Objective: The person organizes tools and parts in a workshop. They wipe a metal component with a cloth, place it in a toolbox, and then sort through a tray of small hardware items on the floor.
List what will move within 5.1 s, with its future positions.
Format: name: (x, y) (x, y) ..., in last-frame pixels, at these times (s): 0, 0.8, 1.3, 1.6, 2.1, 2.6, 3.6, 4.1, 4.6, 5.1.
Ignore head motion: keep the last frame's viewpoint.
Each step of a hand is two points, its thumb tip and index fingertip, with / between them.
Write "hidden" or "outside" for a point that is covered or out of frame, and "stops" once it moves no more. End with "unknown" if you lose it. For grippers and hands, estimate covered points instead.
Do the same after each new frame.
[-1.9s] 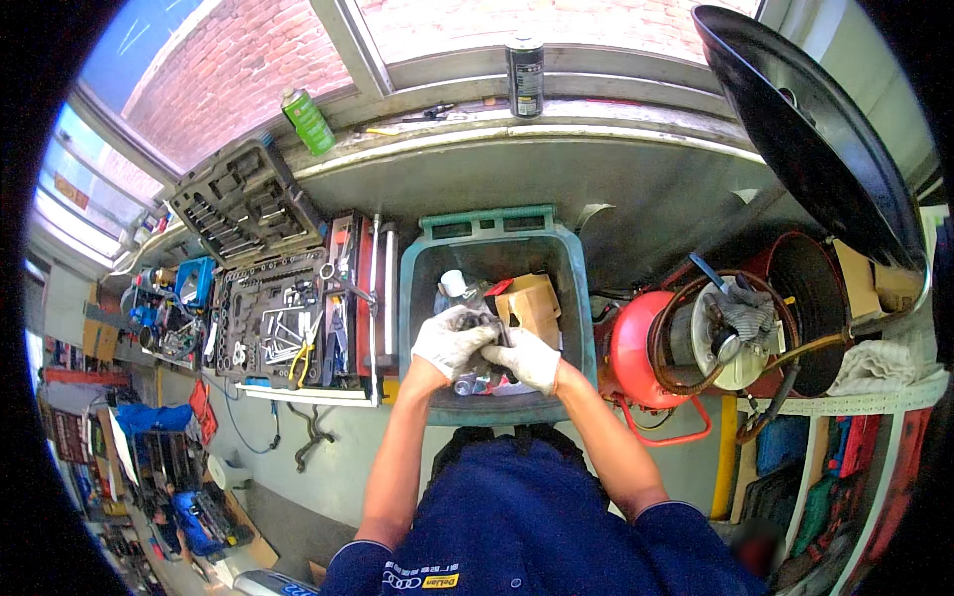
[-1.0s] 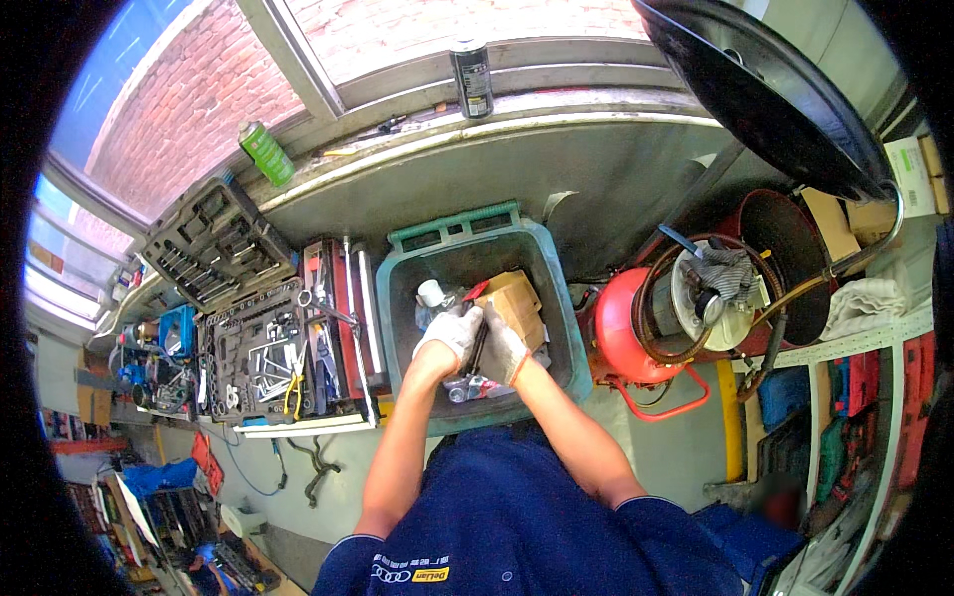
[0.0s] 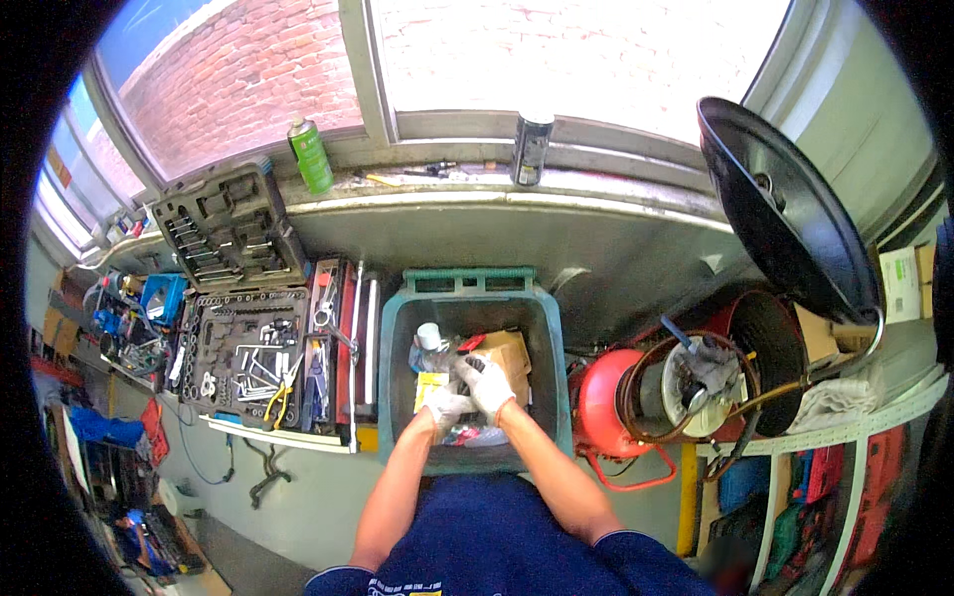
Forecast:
bunch of long dark metal bolts: (465, 375) (403, 368) (450, 363) (467, 371) (460, 366) (464, 376) (468, 373) (463, 374) (465, 368) (443, 357)
black aerosol spray can: (531, 149) (563, 178) (515, 433) (516, 431) (518, 424) (523, 421) (512, 432) (514, 424) (503, 420) (505, 411)
left hand: (485, 402)/(482, 377) (410, 390)/(406, 387) (443, 383)/(437, 375) (459, 386)/(454, 376) (456, 377)/(456, 371) (450, 377)/(451, 370) (472, 379)/(476, 381) (464, 355)/(477, 355) (462, 352)/(474, 352) (442, 342)/(458, 341)
right hand: (456, 363)/(454, 368) (542, 182)/(573, 145) (502, 442)/(518, 409) (503, 445)/(517, 408) (510, 439)/(522, 401) (510, 436)/(522, 399) (503, 449)/(508, 408) (506, 438)/(515, 399) (500, 432)/(507, 397) (498, 425)/(508, 387)

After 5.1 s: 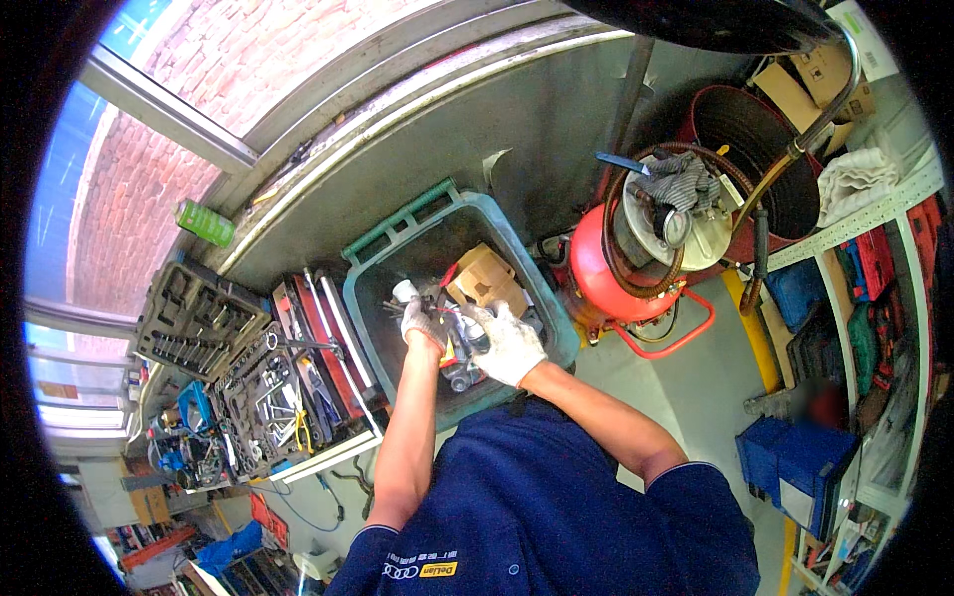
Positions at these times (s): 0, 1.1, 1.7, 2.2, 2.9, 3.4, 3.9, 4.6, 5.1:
bunch of long dark metal bolts: (419, 308) (427, 303) (426, 301) (424, 302) (426, 299) (428, 305) (433, 313) (442, 331) (448, 324)
black aerosol spray can: (477, 334) (481, 329) (476, 335) (472, 334) (485, 329) (485, 332) (494, 323) (489, 332) (483, 330)
left hand: (409, 295)/(424, 286) (414, 293)/(429, 283) (409, 295)/(427, 281) (408, 292)/(427, 281) (443, 307)/(441, 298) (429, 315)/(433, 303) (426, 323)/(427, 311) (448, 318)/(452, 322) (460, 320)/(461, 324)

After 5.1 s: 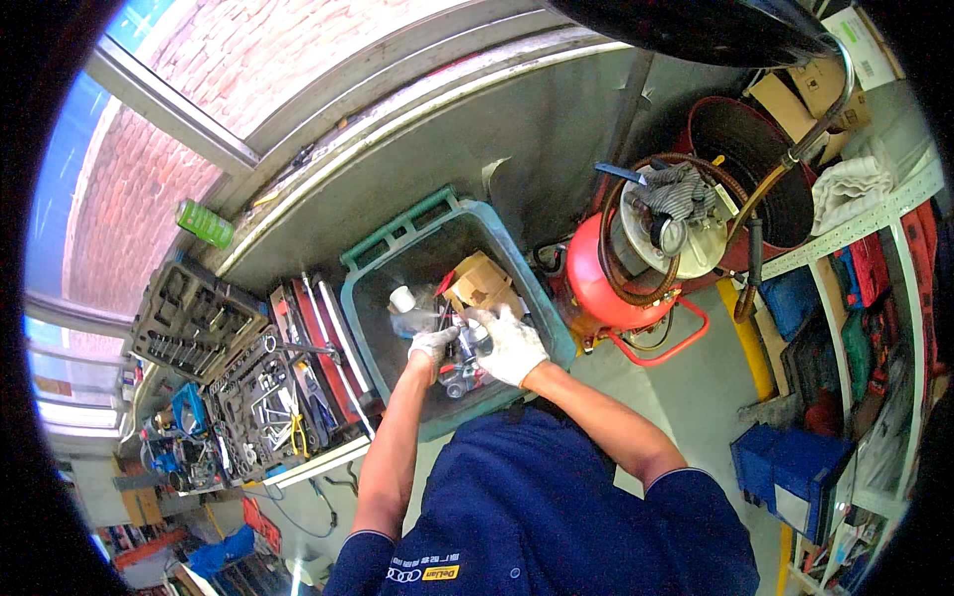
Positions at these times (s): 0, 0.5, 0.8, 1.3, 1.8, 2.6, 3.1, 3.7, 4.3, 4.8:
black aerosol spray can: (480, 337) (483, 337) (488, 346) (485, 346) (486, 358) (480, 353) (484, 341) (486, 332) (493, 329) (488, 344)
left hand: (456, 328)/(456, 332) (461, 332)/(456, 335) (442, 335)/(447, 334) (428, 329)/(444, 325) (426, 314)/(436, 311) (428, 319)/(438, 310) (414, 307)/(452, 309) (436, 319)/(458, 319) (445, 338)/(433, 331) (436, 339)/(432, 325)
right hand: (481, 354)/(471, 313) (484, 352)/(477, 313) (486, 366)/(478, 325) (484, 363)/(474, 320) (485, 377)/(474, 336) (480, 375)/(465, 334) (484, 356)/(471, 318) (487, 355)/(475, 315) (487, 348)/(484, 308) (494, 361)/(482, 320)

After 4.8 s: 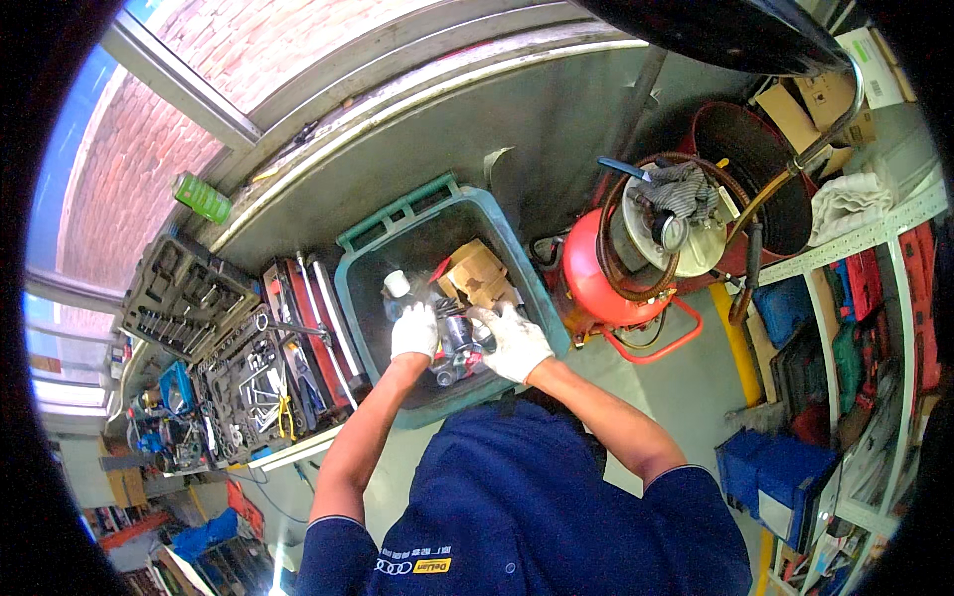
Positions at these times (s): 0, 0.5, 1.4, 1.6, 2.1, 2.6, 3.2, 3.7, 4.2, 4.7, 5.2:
bunch of long dark metal bolts: (426, 316) (445, 332) (426, 313) (427, 314) (425, 317) (420, 312) (413, 318) (384, 283) (387, 338) (416, 391) (421, 438)
black aerosol spray can: (483, 332) (487, 326) (469, 343) (471, 341) (464, 339) (469, 337) (462, 330) (513, 303) (517, 290) (387, 58) (399, 60)
left hand: (429, 326)/(425, 312) (448, 322)/(452, 326) (417, 298)/(421, 289) (415, 301)/(417, 289) (413, 303)/(419, 292) (411, 302)/(419, 287) (405, 302)/(412, 287) (384, 279)/(390, 277) (399, 325)/(390, 327) (409, 377)/(420, 379) (409, 424)/(420, 424)
right hand: (488, 350)/(477, 308) (481, 348)/(477, 305) (470, 364)/(459, 322) (470, 362)/(465, 318) (463, 361)/(460, 317) (467, 358)/(458, 317) (470, 342)/(459, 307) (501, 322)/(506, 282) (503, 302)/(513, 252) (372, 60)/(379, 21) (392, 71)/(392, 45)

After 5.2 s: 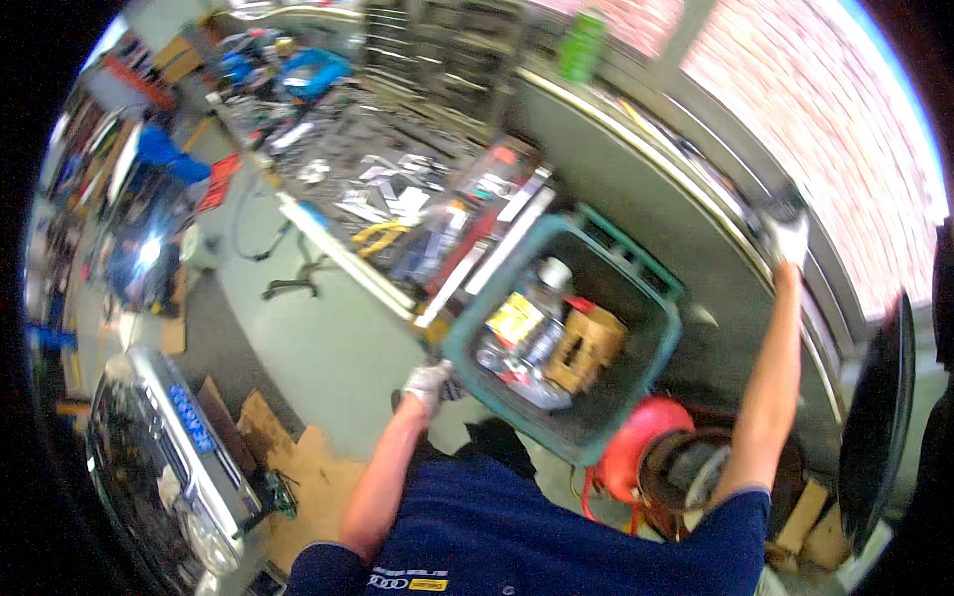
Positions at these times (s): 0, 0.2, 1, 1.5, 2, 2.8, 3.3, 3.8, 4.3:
bunch of long dark metal bolts: (443, 378) (415, 350) (218, 290) (215, 279) (228, 264) (245, 266) (250, 272) (248, 271) (257, 278)
pale grey-white rag: hidden hidden hidden hidden hidden (298, 104) (305, 99) (291, 128) (317, 104)
left hand: (450, 362)/(455, 371) (425, 342)/(429, 350) (219, 283)/(223, 286) (215, 277)/(218, 278) (230, 261)/(234, 262) (247, 262)/(249, 264) (251, 267)/(254, 271) (249, 266)/(253, 271) (259, 273)/(263, 277)
right hand: (766, 210)/(784, 199) (775, 249)/(800, 254) (285, 243)/(293, 241) (269, 145)/(274, 135) (305, 149)/(318, 142) (301, 133)/(310, 126) (321, 114)/(328, 104) (302, 117)/(309, 120) (329, 99)/(336, 95)

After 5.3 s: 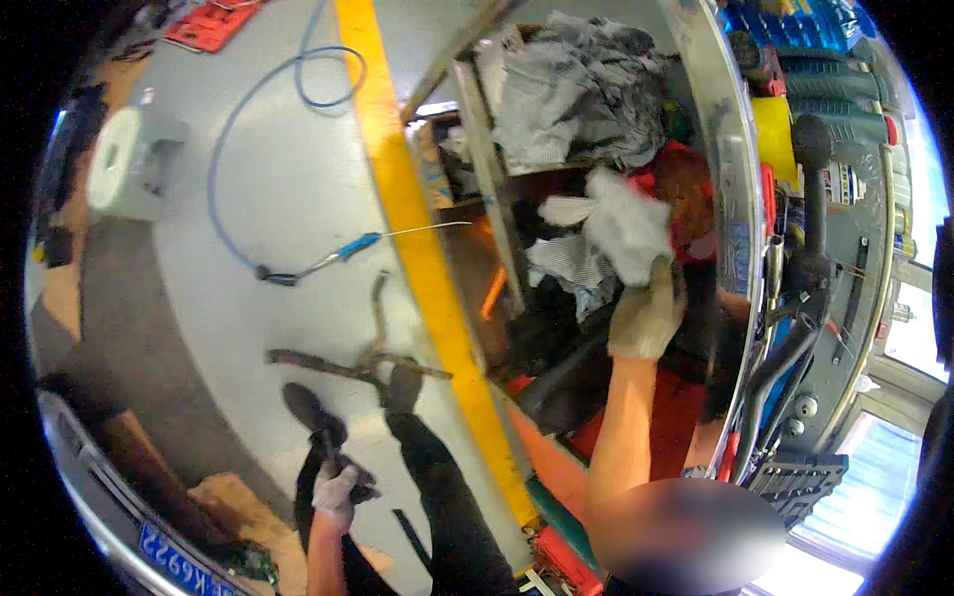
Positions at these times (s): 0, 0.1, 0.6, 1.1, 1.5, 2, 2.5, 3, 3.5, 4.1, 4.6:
bunch of long dark metal bolts: (340, 465) (340, 475) outside hidden outside hidden hidden outside outside (692, 591) (716, 577)
pale grey-white rag: (623, 226) (565, 302) hidden hidden outside hidden hidden outside outside outside (724, 578)
left hand: (354, 468)/(350, 462) (357, 478)/(351, 468) outside unknown
right hand: (662, 264)/(657, 248) (628, 297)/(607, 275) unknown

